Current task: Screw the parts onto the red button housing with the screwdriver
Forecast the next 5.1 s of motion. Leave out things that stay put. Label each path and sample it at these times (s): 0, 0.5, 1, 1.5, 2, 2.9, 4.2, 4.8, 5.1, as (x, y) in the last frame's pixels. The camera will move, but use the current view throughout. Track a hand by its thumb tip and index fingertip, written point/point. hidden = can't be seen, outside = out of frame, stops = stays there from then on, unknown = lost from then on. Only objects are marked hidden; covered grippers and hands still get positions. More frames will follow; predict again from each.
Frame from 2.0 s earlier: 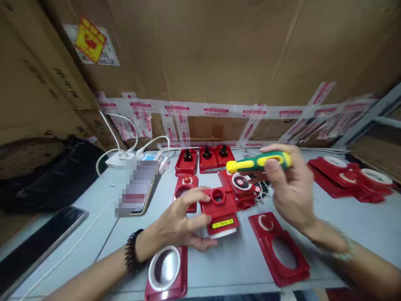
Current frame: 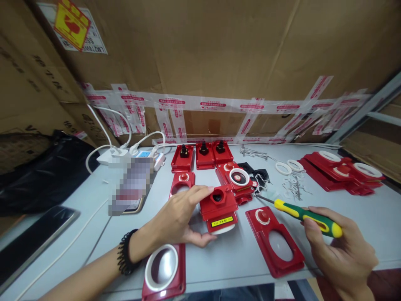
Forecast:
green and yellow screwdriver: (301, 214) (326, 210) (330, 150) (295, 152) (290, 158) (288, 159) (290, 159) (290, 162) (288, 162)
small white cord: (257, 190) (254, 184) (246, 182) (235, 181) (235, 184) (236, 184) (237, 183) stops
right hand: (303, 217)/(308, 211) (336, 215)/(344, 212) (368, 136)/(353, 131) (313, 136)/(305, 134) (306, 141)/(298, 141) (303, 145)/(296, 143) (309, 147)/(303, 143) (308, 151)/(303, 146) (306, 151)/(302, 146)

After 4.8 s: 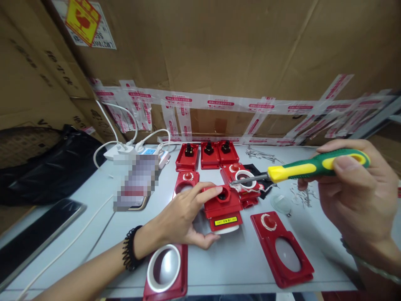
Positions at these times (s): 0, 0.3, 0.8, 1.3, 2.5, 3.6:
green and yellow screwdriver: (305, 168) (303, 168) (307, 169) hidden (294, 157) (303, 163)
small white cord: (248, 187) (248, 187) (248, 188) (258, 195) (238, 173) (241, 182)
left hand: (216, 235)/(222, 190) (216, 235)/(222, 189) (216, 235)/(222, 190) (215, 232)/(222, 189) (223, 185)/(219, 185) (225, 181)/(227, 184)

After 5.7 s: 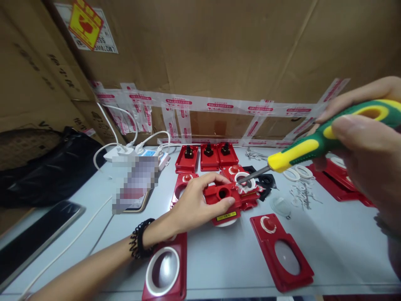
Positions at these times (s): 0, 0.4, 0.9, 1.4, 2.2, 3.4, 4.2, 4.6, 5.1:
green and yellow screwdriver: (313, 144) (305, 154) (309, 158) (308, 162) (306, 176) (265, 140) (261, 132) (254, 137) (260, 135)
red button housing with yellow label: (223, 204) (223, 203) (224, 204) (224, 204) (224, 203) (219, 194) stops
left hand: (232, 199)/(230, 188) (234, 197)/(230, 185) (235, 198)/(231, 185) (235, 198)/(231, 185) (235, 198)/(232, 186) (228, 186)/(226, 180) (227, 185)/(225, 178) stops
right hand: (326, 119)/(321, 122) (316, 136)/(313, 137) (317, 139)/(315, 138) (317, 146)/(317, 140) (297, 164)/(307, 157) (235, 138)/(270, 140) (252, 133)/(248, 114) (250, 137)/(227, 115) (249, 141)/(247, 124)

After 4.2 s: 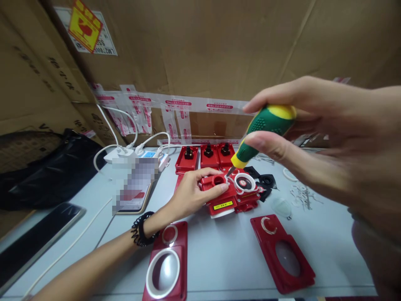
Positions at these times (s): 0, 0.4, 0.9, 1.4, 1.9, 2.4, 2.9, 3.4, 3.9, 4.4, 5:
green and yellow screwdriver: (260, 134) (252, 140) (258, 137) (258, 141) (259, 141) (267, 146) (262, 143) (260, 138) (262, 138) (252, 139) (263, 142)
left hand: (227, 186)/(225, 179) (228, 185)/(227, 179) (227, 186)/(226, 178) (227, 185)/(226, 177) (227, 185)/(226, 178) (227, 185)/(225, 178) (226, 184)/(224, 177) (226, 184)/(226, 173) stops
right hand: (251, 135)/(247, 116) (248, 139)/(225, 117) (248, 144)/(246, 126) (258, 144)/(235, 123) (255, 127)/(248, 114) (254, 121)/(267, 137) (270, 152)/(244, 129) (241, 145)/(239, 124) (260, 148)/(257, 126) (229, 128)/(223, 123) (229, 148)/(259, 142)

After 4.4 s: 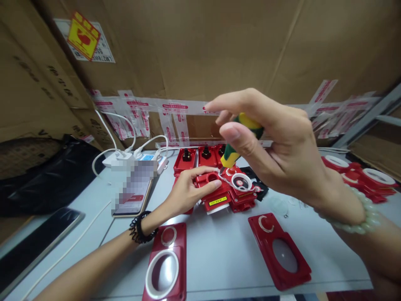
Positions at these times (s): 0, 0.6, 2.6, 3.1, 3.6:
green and yellow screwdriver: (239, 140) (250, 142) hidden hidden hidden
red button housing with yellow label: (214, 192) (214, 193) (214, 194) (216, 200) (215, 231)
small white cord: (231, 182) (229, 182) (225, 174) (228, 176) (240, 190)
left hand: (220, 182)/(220, 172) (220, 182)/(220, 173) (216, 176)/(218, 170) (217, 177)/(216, 173) (214, 190)/(215, 190)
right hand: (217, 130)/(214, 126) (219, 148)/(247, 142) unknown

